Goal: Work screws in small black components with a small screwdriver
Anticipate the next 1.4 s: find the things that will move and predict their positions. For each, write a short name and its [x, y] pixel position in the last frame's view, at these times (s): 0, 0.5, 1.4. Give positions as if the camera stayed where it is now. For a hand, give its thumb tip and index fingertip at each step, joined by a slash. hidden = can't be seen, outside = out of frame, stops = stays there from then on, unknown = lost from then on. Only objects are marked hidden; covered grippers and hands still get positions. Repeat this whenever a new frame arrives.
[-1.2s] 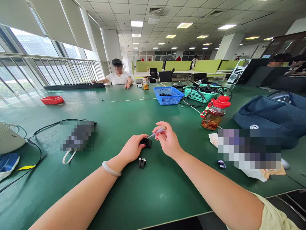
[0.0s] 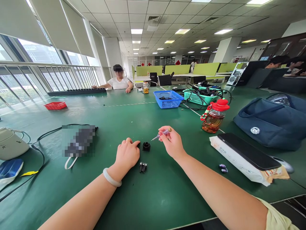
small black plastic cover piece: [138, 142] [129, 148] hidden
left hand: [135, 146]/[139, 142] [156, 159]/[152, 142] [151, 155]/[151, 143]
right hand: [159, 132]/[159, 132] [155, 137]/[154, 137] [155, 138]/[156, 139]

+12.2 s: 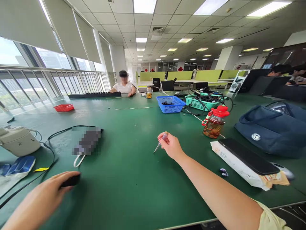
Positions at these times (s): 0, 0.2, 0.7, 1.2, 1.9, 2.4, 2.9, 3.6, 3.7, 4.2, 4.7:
small clear-handled screwdriver: [161, 142] [160, 142] [156, 146] [159, 142] [161, 143] [156, 146] [154, 147] [157, 147] [160, 145] stops
black plastic component assembly: [71, 181] [130, 172] [146, 152] [145, 151] [147, 155] stops
left hand: [69, 181]/[80, 175] [124, 175]/[136, 168] [147, 159]/[151, 147] [146, 156]/[147, 147] [147, 159]/[149, 149] stops
right hand: [159, 138]/[159, 141] [158, 139]/[159, 141] [150, 144]/[155, 151] [156, 133]/[160, 143] [160, 132]/[163, 142] [150, 139]/[157, 150] [148, 141]/[156, 150] [152, 141]/[158, 149] [157, 138]/[160, 145] [154, 141]/[157, 147] [157, 137]/[160, 143]

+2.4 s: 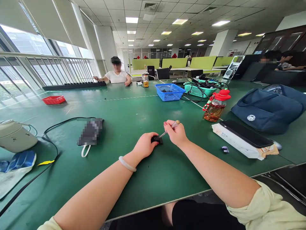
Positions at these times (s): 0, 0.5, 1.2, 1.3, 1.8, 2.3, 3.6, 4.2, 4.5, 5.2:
right hand: [164, 122]/[170, 133] [160, 125]/[168, 134] [163, 125]/[168, 132] [167, 122]/[170, 129] [164, 125]/[167, 131] [168, 121]/[170, 127] [168, 119]/[170, 128] [171, 116]/[172, 125] [170, 118]/[171, 126] [167, 120]/[175, 129]

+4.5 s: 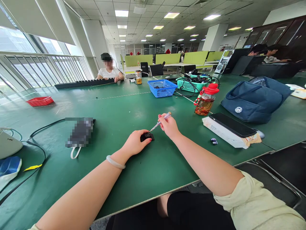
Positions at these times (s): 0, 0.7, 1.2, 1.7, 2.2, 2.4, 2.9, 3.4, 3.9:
small clear-handled screwdriver: [160, 122] [161, 124] [159, 126] [160, 125] [160, 126] [160, 126] [157, 128] [159, 130] [157, 133]
left hand: [150, 139]/[150, 133] [148, 139]/[149, 133] [148, 140]/[149, 134] [148, 140]/[146, 135] [147, 141]/[146, 135] [147, 141]/[146, 136] [144, 145]/[143, 137] stops
right hand: [158, 114]/[160, 122] [155, 116]/[164, 124] [153, 119]/[161, 128] [157, 117]/[162, 126] [157, 117]/[164, 124] [158, 116]/[163, 124] [156, 117]/[162, 127] [155, 117]/[162, 126] [152, 119]/[158, 127]

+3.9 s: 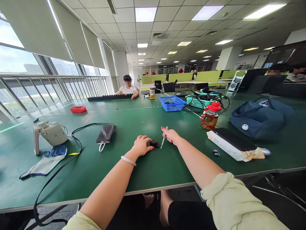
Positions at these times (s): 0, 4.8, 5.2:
small clear-handled screwdriver: [164, 137] [160, 144] [160, 143]
right hand: [160, 126]/[165, 133] [143, 225]/outside [158, 148]/[160, 149]

